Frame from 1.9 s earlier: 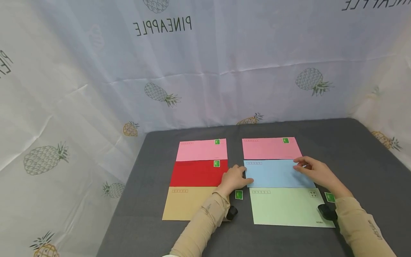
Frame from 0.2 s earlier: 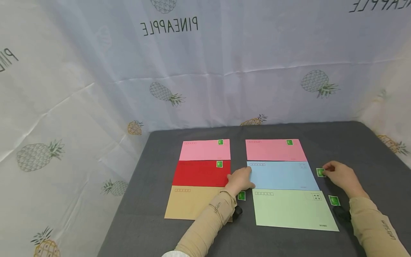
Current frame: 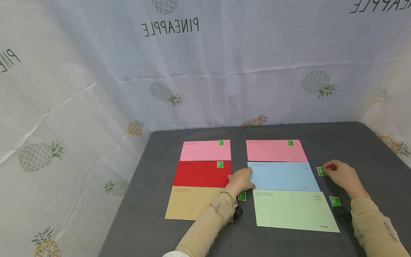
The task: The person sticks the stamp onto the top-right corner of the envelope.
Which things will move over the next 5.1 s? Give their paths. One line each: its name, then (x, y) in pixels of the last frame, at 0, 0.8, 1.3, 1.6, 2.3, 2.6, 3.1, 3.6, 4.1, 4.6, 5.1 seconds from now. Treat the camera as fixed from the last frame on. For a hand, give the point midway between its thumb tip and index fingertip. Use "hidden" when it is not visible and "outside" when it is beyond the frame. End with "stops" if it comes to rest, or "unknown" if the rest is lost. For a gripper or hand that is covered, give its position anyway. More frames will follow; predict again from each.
green postage stamp: (322, 171) (300, 164) (298, 166) (298, 166) (297, 165) (298, 165) (297, 166) (297, 166) (297, 165) hidden hidden
right hand: (329, 171) (307, 161) (304, 163) (303, 164) (303, 165) (302, 165) (301, 168) (300, 168) (300, 165) (294, 163) (283, 164)

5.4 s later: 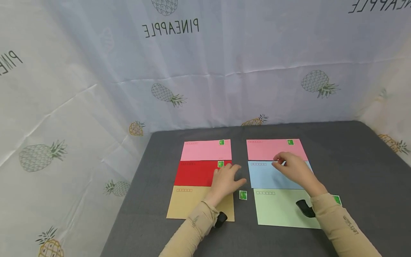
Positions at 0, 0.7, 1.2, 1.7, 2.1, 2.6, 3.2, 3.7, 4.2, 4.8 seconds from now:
green postage stamp: (243, 195) (243, 195) (243, 195) (243, 195) (242, 194) (242, 195) (238, 195) (226, 191) (222, 191) (221, 191)
left hand: (244, 175) (226, 181) (209, 191) (193, 200) (185, 201) (178, 202) stops
right hand: (276, 164) (255, 178) (246, 190) (243, 196) (243, 198) (244, 198) (240, 195) (227, 191) (223, 190) (222, 191)

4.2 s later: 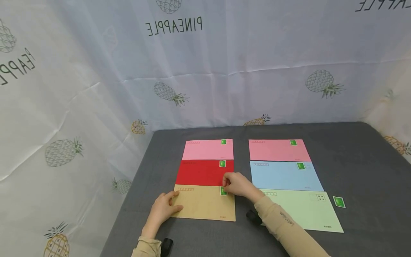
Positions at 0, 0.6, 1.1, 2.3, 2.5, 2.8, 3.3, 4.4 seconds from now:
left hand: (179, 203) (179, 203) (179, 202) (179, 202) (179, 202) (179, 202) (179, 202) (181, 195)

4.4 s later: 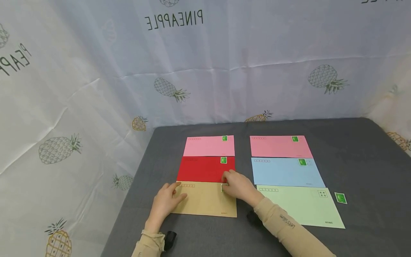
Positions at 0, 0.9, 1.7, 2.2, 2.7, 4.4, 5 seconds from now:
left hand: (182, 192) (213, 184) (254, 190) (268, 198) (272, 203) (272, 207) (272, 207)
right hand: (224, 188) (242, 183) (283, 181) (309, 183) (332, 186) (346, 197) (344, 191)

